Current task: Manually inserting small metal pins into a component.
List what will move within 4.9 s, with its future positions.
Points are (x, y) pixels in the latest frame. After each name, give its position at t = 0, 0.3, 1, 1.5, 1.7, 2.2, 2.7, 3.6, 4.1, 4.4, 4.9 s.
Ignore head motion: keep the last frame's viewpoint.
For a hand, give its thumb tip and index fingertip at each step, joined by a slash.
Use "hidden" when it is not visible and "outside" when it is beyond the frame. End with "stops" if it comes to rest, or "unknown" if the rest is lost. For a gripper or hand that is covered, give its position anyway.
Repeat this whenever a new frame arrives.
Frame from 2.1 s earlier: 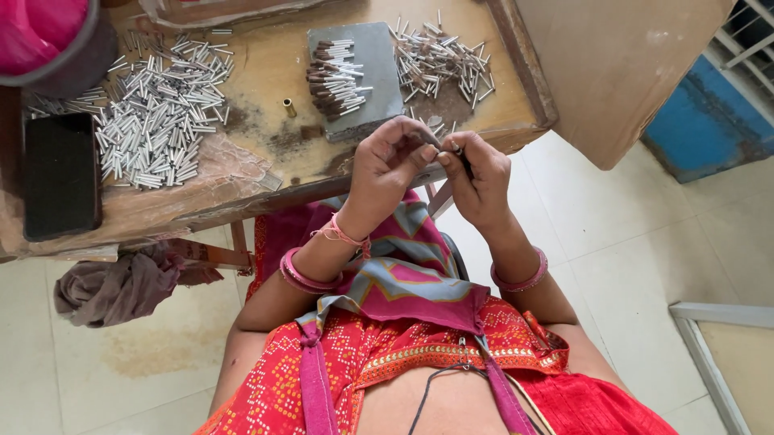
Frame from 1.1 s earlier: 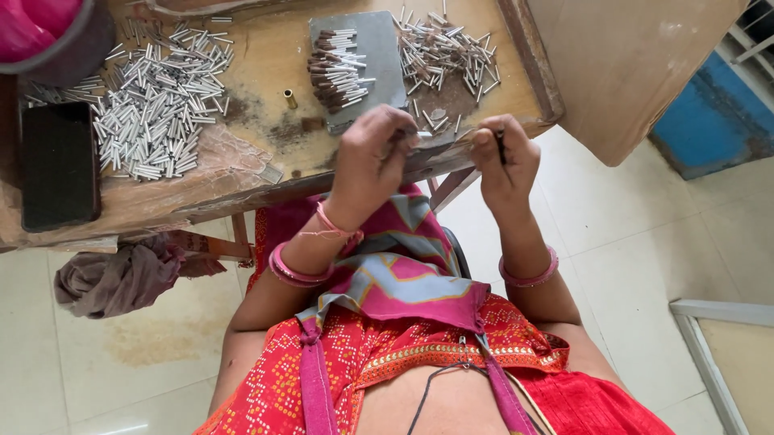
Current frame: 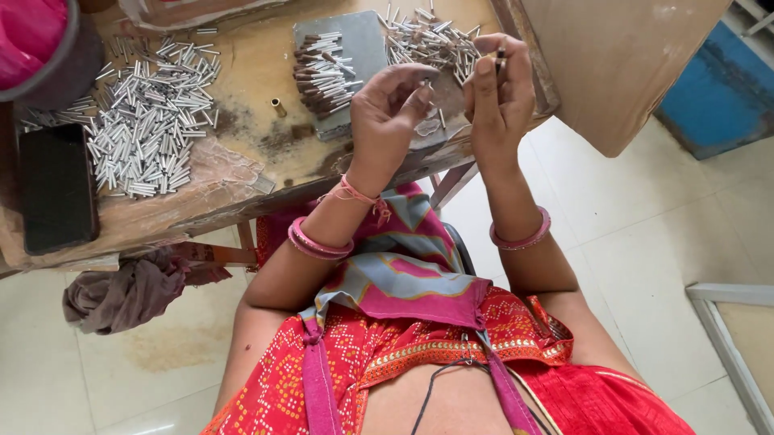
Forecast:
small dark metal tube tool: (501, 64) (482, 86) (457, 150) (477, 168) (477, 181) (476, 186) (449, 206) (441, 207) stops
metal pin with sandpaper tip: (428, 85) (446, 119) (434, 129) (448, 150) (448, 160) (447, 169) (427, 165) (437, 163) (443, 162) stops
left hand: (428, 94)/(438, 74) (440, 113)/(440, 114) (431, 119)/(426, 112) (441, 150)/(443, 137) (438, 156)/(437, 148) (441, 170)/(441, 157) (417, 148)/(419, 156) (426, 147)/(423, 154) (432, 146)/(430, 152) stops
right hand: (477, 62)/(469, 56) (481, 91)/(472, 74) (446, 137)/(441, 102) (454, 152)/(456, 153) (455, 163)/(459, 164) (453, 167)/(457, 167) (430, 195)/(432, 193) (422, 198)/(420, 190) (421, 205)/(419, 199) stops

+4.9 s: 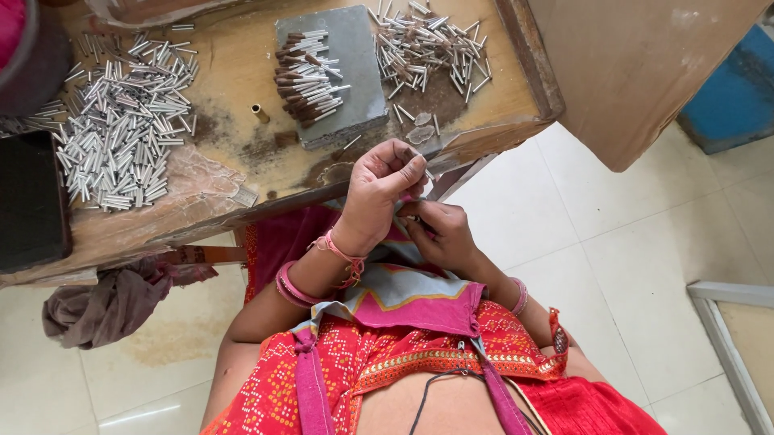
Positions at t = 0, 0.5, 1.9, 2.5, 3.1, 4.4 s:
small dark metal tube tool: (424, 225) (453, 204) (460, 184) (469, 139) (449, 120) (434, 170)
metal pin with sandpaper tip: (428, 175) (430, 183) (418, 176) (385, 138) (329, 83) hidden
left hand: (419, 160)/(415, 166) (425, 172)/(423, 165) (417, 184)/(414, 168) (376, 144)/(372, 136) (332, 84)/(326, 76) (398, 146)/(401, 143)
right hand: (408, 221)/(405, 213) (432, 206)/(427, 200) (437, 171)/(438, 174) (441, 133)/(439, 140) (433, 118)/(440, 113) (435, 167)/(428, 153)

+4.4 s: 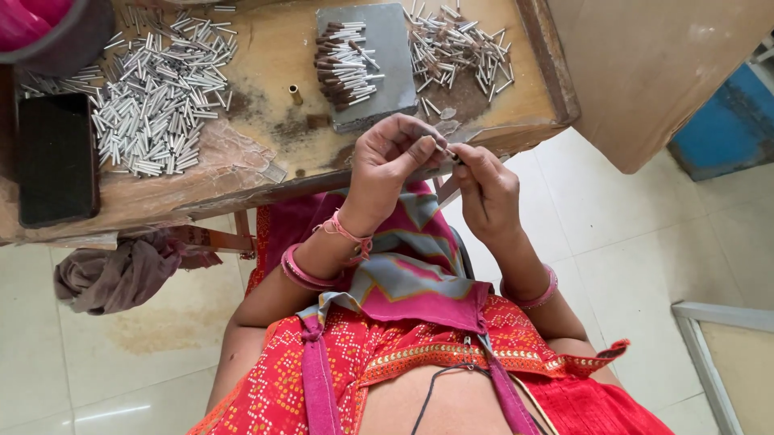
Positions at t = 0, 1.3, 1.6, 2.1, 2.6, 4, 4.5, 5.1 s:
small dark metal tube tool: (461, 166) (480, 197) (485, 190) (478, 194) (470, 196) (442, 217) (478, 207) (486, 205)
metal pin with sandpaper tip: (445, 151) (450, 167) (454, 175) (458, 173) (451, 175) (445, 176) (451, 188) (457, 187)
left hand: (430, 140)/(432, 137) (436, 162)/(439, 157) (449, 170)/(445, 167) (448, 165)/(447, 160) (448, 167)/(442, 163) (442, 174)/(437, 171) (454, 175)/(453, 172) (457, 177)/(452, 175)
right hand: (462, 163)/(456, 149) (467, 187)/(466, 164) (481, 189)/(473, 170) (463, 182)/(460, 169) (451, 182)/(450, 174) (422, 209)/(420, 202) (454, 192)/(458, 191) (465, 189)/(466, 191)

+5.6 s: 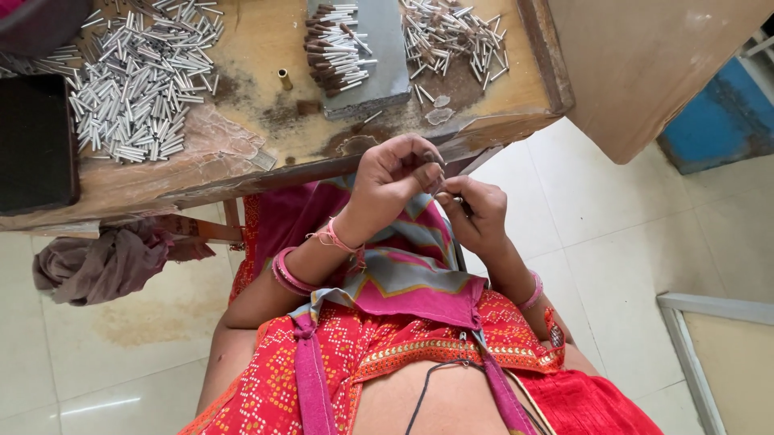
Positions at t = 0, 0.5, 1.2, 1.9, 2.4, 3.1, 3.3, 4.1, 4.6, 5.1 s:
small dark metal tube tool: (464, 205) (469, 202) (466, 200) (465, 198) (476, 184) (450, 101) (443, 99) (467, 145) (448, 154) (457, 177)
metal pin with sandpaper tip: (440, 180) (444, 184) (439, 175) (441, 177) (429, 172) (355, 91) hidden hidden hidden hidden
left hand: (436, 170)/(436, 162) (444, 176)/(438, 168) (434, 174)/(432, 166) (439, 182)/(437, 171) (422, 174)/(422, 164) (361, 90)/(360, 79) (406, 119)/(411, 108) (436, 143)/(420, 137) (416, 129)/(419, 122) (424, 148)/(425, 140)
right hand: (441, 190)/(445, 189) (448, 184)/(450, 184) (440, 188)/(446, 182) (445, 182)/(448, 181) (450, 171)/(454, 171) (434, 93)/(442, 87) (432, 91)/(439, 88) (445, 134)/(450, 124) (443, 151)/(435, 137) (441, 160)/(438, 131)

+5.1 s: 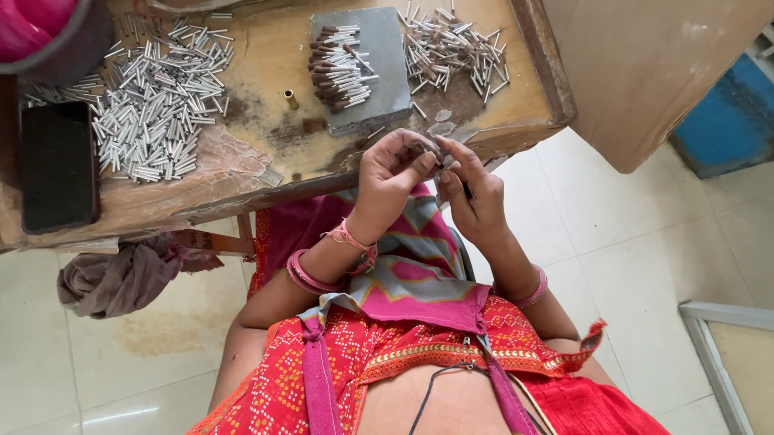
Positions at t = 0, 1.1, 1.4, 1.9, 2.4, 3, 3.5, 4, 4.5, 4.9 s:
small dark metal tube tool: (463, 185) (439, 109) (444, 111) (436, 150) (443, 169) (464, 181) (466, 181) (473, 86) (461, 99) (477, 110)
metal pin with sandpaper tip: (438, 161) (366, 106) hidden hidden hidden hidden hidden hidden hidden hidden
metal pin with sandpaper tip: hidden hidden (431, 109) (418, 133) (424, 154) (443, 169) (437, 166) (384, 112) hidden hidden
metal pin with sandpaper tip: hidden hidden hidden hidden hidden hidden hidden hidden (434, 89) (442, 105)
left hand: (430, 157)/(431, 149) (365, 110)/(359, 100) (351, 95)/(343, 70) (405, 122)/(404, 121) (412, 142)/(409, 140) (436, 169)/(434, 162) (426, 158)/(427, 152) (376, 116)/(375, 108) (419, 109)/(418, 109) (437, 108)/(441, 95)
right hand: (447, 169)/(443, 140) (429, 97)/(439, 96) (438, 111)/(446, 101) (435, 146)/(427, 126) (437, 164)/(427, 133) (444, 171)/(443, 163) (442, 170)/(448, 170) (448, 75)/(471, 68) (447, 107)/(453, 101) (455, 115)/(456, 109)

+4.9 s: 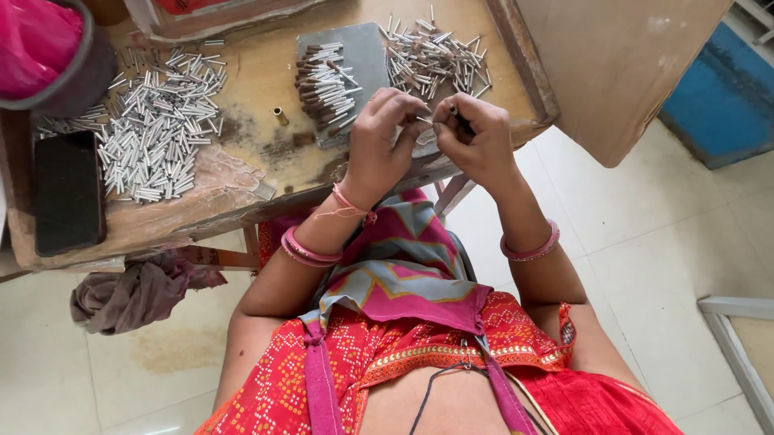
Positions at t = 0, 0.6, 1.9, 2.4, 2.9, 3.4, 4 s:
small dark metal tube tool: (461, 121) (427, 141) (452, 165) (450, 142) (447, 119) (443, 146) (475, 169)
metal pin with sandpaper tip: (426, 118) (413, 127) (427, 158) hidden hidden hidden hidden
metal pin with sandpaper tip: hidden hidden hidden hidden (426, 108) (425, 131) (444, 152)
left hand: (421, 122)/(423, 109) (404, 121)/(404, 115) (419, 160)/(416, 149) (329, 106)/(328, 98) (421, 102)/(418, 99) (422, 126)/(418, 123) (435, 151)/(437, 141)
right hand: (440, 127)/(440, 121) (429, 139)/(419, 115) (432, 157)/(435, 153) (428, 111)/(435, 108) (432, 110)/(432, 100) (432, 138)/(431, 96) (449, 157)/(455, 159)

